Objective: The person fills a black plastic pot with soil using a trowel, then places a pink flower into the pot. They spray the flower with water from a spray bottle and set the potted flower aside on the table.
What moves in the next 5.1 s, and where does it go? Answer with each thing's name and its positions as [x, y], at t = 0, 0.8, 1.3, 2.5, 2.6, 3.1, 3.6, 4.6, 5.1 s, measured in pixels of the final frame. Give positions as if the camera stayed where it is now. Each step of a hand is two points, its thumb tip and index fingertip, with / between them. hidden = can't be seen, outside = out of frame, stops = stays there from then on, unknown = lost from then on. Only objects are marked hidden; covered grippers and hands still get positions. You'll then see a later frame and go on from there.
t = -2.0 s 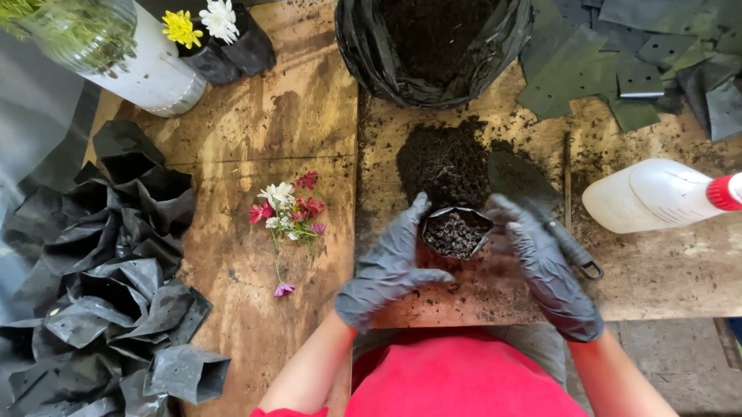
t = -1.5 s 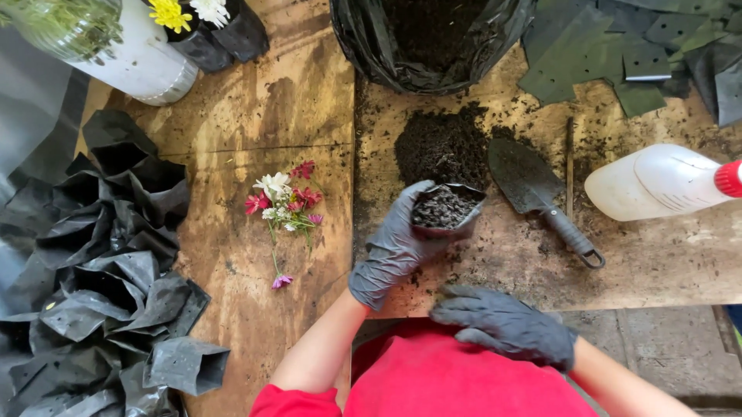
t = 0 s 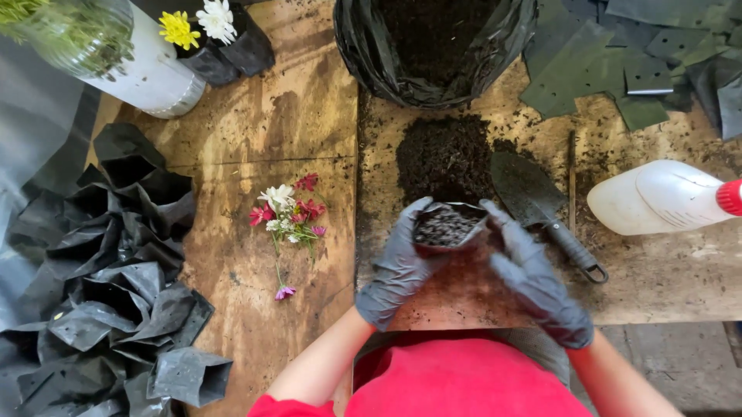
garden trowel: [540, 208] [540, 208] [535, 202] [529, 199] [532, 201] [505, 232] [524, 225] [556, 178] [556, 178]
thin wooden stick: [572, 182] [572, 182] [572, 182] [572, 182] [572, 182] [572, 182] [572, 182] [572, 182] [644, 259]
left hand: [441, 209]/[423, 184] [444, 210]/[433, 171] [449, 256]/[453, 209] [423, 230]/[440, 212] [423, 234]/[440, 217] [421, 233]/[431, 224] [435, 232]/[436, 193] [467, 262]/[474, 221] [462, 257]/[464, 205]
right hand: [479, 250]/[477, 206] [456, 251]/[469, 185] [548, 244]/[549, 197] [543, 232]/[532, 203] [560, 242]/[545, 212] [565, 255]/[528, 225] [588, 261]/[566, 226] [584, 263]/[606, 212] [683, 270]/[701, 249]

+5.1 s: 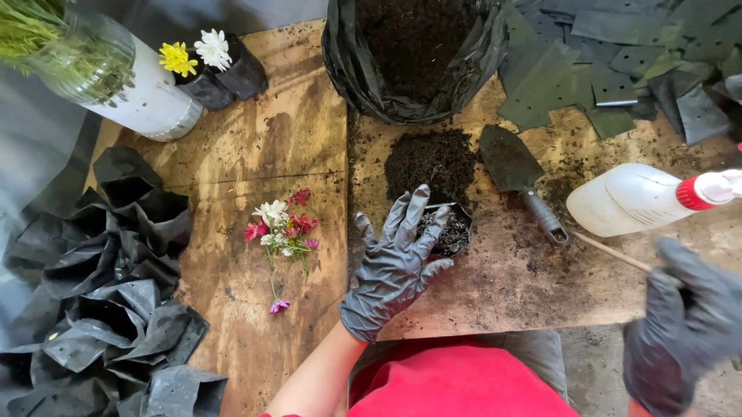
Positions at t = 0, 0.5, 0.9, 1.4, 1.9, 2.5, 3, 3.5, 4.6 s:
thin wooden stick: [614, 254] [504, 246] [454, 237] [461, 211] [475, 208] [473, 206] [478, 224] [497, 183] [482, 194]
left hand: [449, 263]/[448, 211] [427, 250]/[428, 251] [433, 247]/[426, 246] [420, 214]/[409, 212] [426, 207]/[423, 196] [436, 200]/[436, 186] [459, 268]/[420, 190] [434, 216]/[428, 190] [269, 233]/[263, 234]
right hand: [653, 264]/[668, 243] [564, 267]/[564, 247] [438, 233]/[435, 239] [471, 201]/[471, 218] [510, 211]/[505, 204] [478, 201]/[464, 199] [510, 225]/[509, 231] [507, 228]/[495, 218] [530, 254]/[505, 243]

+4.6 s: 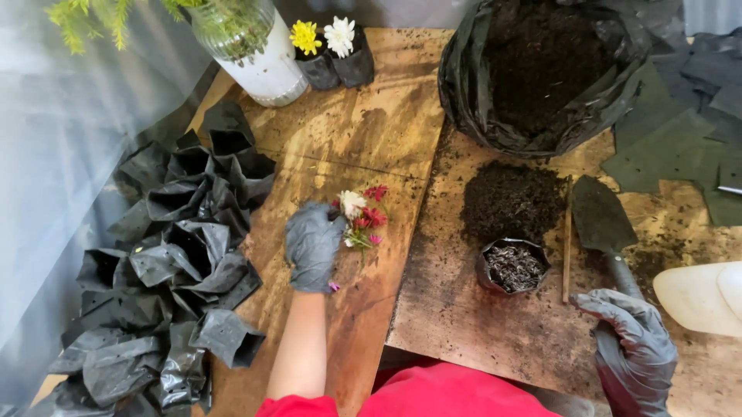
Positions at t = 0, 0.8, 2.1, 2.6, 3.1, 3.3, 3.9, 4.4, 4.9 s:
pink daisy flower: [336, 206] [332, 207] [330, 209] [372, 209] [533, 251] [535, 254] [534, 265] [525, 260] [525, 260]
white flower cutting: [351, 204] [374, 230] [347, 255] stops
left hand: [342, 217]/[336, 217] [337, 214]/[332, 211] [328, 218]/[322, 216] [387, 221]/[390, 214] [523, 264]/[522, 249] [525, 266]/[529, 249] [520, 263]/[538, 242] [495, 280]/[502, 239] [498, 299]/[507, 259]
right hand: [608, 321]/[584, 301] [611, 324]/[591, 304] [607, 315]/[586, 302] [612, 317]/[589, 311] [639, 349]/[617, 334] [641, 349]/[617, 334] [633, 349]/[608, 332] [580, 311]/[569, 285] [525, 304]/[519, 275]

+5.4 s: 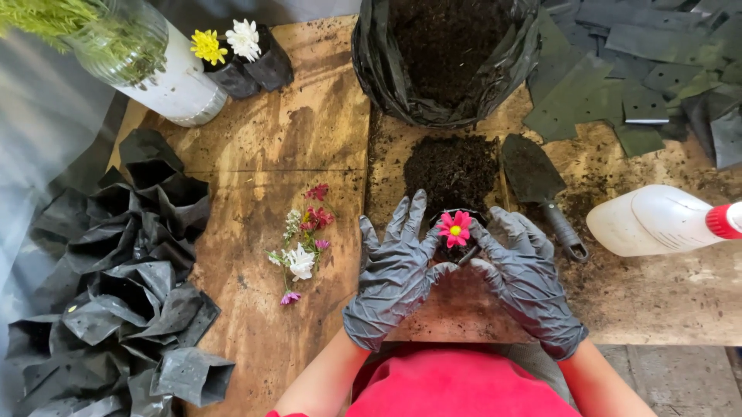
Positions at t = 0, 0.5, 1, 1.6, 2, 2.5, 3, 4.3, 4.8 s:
white spray bottle with red nozzle: [661, 221] [661, 221] [661, 221] [661, 221] [661, 221] [661, 221] [661, 221] [659, 223] [642, 281]
left hand: [452, 267]/[450, 221] [433, 238]/[430, 215] [528, 258]/[528, 249] [353, 151]/[357, 131] [344, 158]/[357, 128] [343, 153]/[353, 121] [384, 165]/[404, 149] [461, 260]/[467, 226] [380, 206]/[384, 181]
right hand: [477, 261]/[470, 225] [517, 242]/[508, 192] [530, 201]/[523, 152] [396, 291]/[401, 259] [397, 282]/[400, 284] [389, 275]/[382, 270] [428, 261]/[418, 256] [720, 199]/[731, 195] [619, 282]/[590, 226]

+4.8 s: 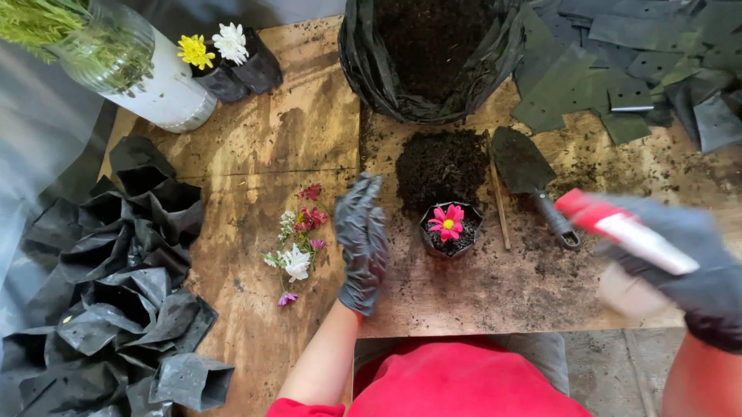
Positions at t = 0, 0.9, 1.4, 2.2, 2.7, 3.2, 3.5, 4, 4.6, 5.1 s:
white spray bottle with red nozzle: [635, 264] [567, 284] [547, 288] [558, 285] [553, 283] [555, 289] [573, 287] [625, 254] [631, 216] [619, 211]
left hand: [374, 201]/[378, 177] [375, 201]/[383, 184] [375, 202]/[384, 188] [374, 202]/[385, 189] [373, 202]/[384, 188] [372, 202]/[383, 189] [373, 201]/[384, 189] [373, 202]/[383, 189] [417, 241]/[409, 202] [435, 255]/[419, 213]
right hand: [612, 263]/[581, 210] [510, 272]/[500, 241] [486, 270]/[474, 244] [502, 262]/[496, 235] [495, 255]/[487, 240] [496, 274]/[489, 257] [511, 264]/[504, 249] [602, 204]/[600, 186] [692, 198]/[668, 203] [473, 251]/[475, 220]

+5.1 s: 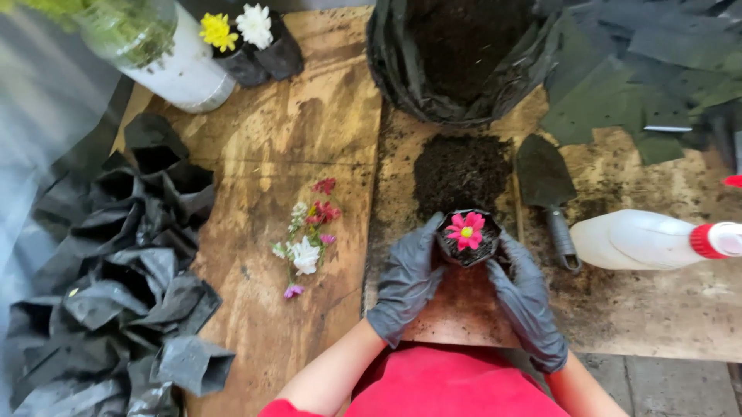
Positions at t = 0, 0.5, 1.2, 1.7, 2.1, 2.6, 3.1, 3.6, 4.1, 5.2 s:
small black plastic pot: [468, 237] [414, 205] [331, 78] [318, 38] [314, 29] stops
garden trowel: [547, 193] [547, 193] [547, 193] [547, 193] [547, 193] [547, 193] [547, 193] [545, 179] [556, 174] [508, 173]
pink daisy flower: [466, 229] [407, 198] [321, 59] [307, 14] [301, 5] stops
left hand: [449, 263]/[437, 219] [404, 214]/[393, 175] [332, 99]/[304, 71] [322, 83]/[289, 64] [323, 86]/[293, 64] [310, 93]/[308, 77] [441, 137]/[439, 126] [419, 137]/[415, 130] [418, 142]/[419, 134] [467, 144]/[460, 128]
right hand: [489, 262]/[494, 230] [432, 226]/[433, 186] [335, 102]/[341, 72] [317, 53]/[322, 36] [312, 39]/[318, 32] [366, 96]/[364, 61] [543, 246]/[548, 211] [538, 250]/[530, 205] [564, 231]/[569, 197] [526, 201]/[522, 240]

